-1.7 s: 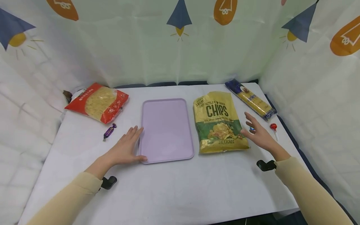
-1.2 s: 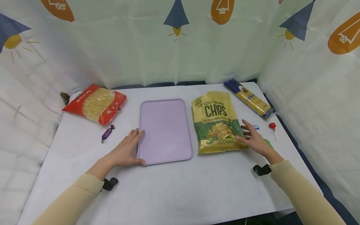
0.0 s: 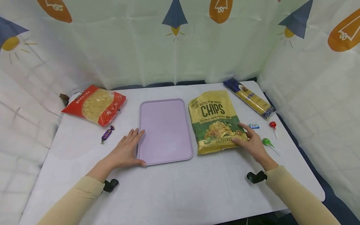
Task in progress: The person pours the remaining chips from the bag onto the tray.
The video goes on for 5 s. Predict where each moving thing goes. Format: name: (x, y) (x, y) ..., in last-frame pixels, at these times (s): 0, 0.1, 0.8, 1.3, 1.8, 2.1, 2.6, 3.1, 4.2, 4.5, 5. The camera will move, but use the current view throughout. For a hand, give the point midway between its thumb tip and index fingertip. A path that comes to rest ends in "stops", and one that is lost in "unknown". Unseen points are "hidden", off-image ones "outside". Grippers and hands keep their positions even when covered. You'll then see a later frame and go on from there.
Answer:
yellow and green chips bag: (217, 122) (216, 123) (216, 123) (216, 122) (215, 121) (216, 120) (223, 115) (216, 119) (204, 119) (201, 116) (197, 111)
right hand: (232, 131) (233, 131) (225, 131) (224, 130) (221, 131) (224, 130) (236, 124) (233, 121) (222, 114) (218, 110) (212, 104)

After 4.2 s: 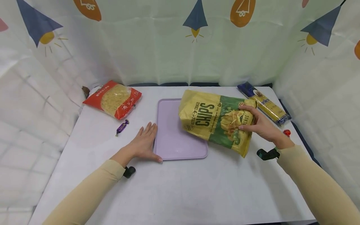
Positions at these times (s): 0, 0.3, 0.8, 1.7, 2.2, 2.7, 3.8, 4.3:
yellow and green chips bag: (217, 121) (214, 118) (210, 113) (201, 104) (200, 108) (200, 111) (197, 124) (202, 122)
right hand: (235, 117) (232, 112) (227, 106) (216, 99) (215, 103) (214, 108) (211, 120) (217, 118)

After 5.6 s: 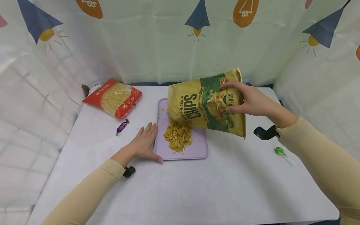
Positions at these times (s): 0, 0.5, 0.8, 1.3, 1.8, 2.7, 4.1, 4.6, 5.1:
yellow and green chips bag: (207, 104) (205, 96) (204, 94) (200, 88) (194, 89) (198, 102) (213, 120) (214, 118) (214, 109)
right hand: (219, 99) (214, 90) (212, 86) (208, 83) (202, 84) (207, 96) (226, 110) (227, 108) (225, 99)

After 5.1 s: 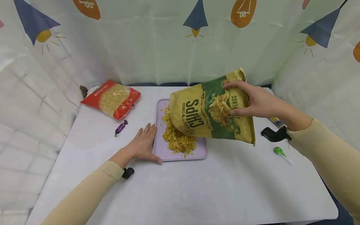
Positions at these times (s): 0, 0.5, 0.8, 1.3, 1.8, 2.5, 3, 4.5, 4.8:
yellow and green chips bag: (212, 109) (210, 98) (209, 95) (209, 95) (206, 93) (205, 97) (203, 97) (197, 103) (201, 100)
right hand: (223, 99) (219, 88) (214, 83) (211, 83) (208, 83) (203, 84) (202, 81) (195, 85) (197, 81)

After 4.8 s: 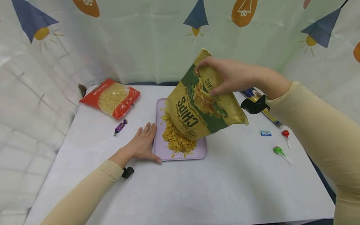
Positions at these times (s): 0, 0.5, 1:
right hand: (198, 80) (195, 75) (188, 75)

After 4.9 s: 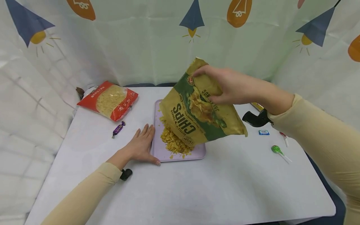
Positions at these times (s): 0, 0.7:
right hand: (196, 84) (192, 77)

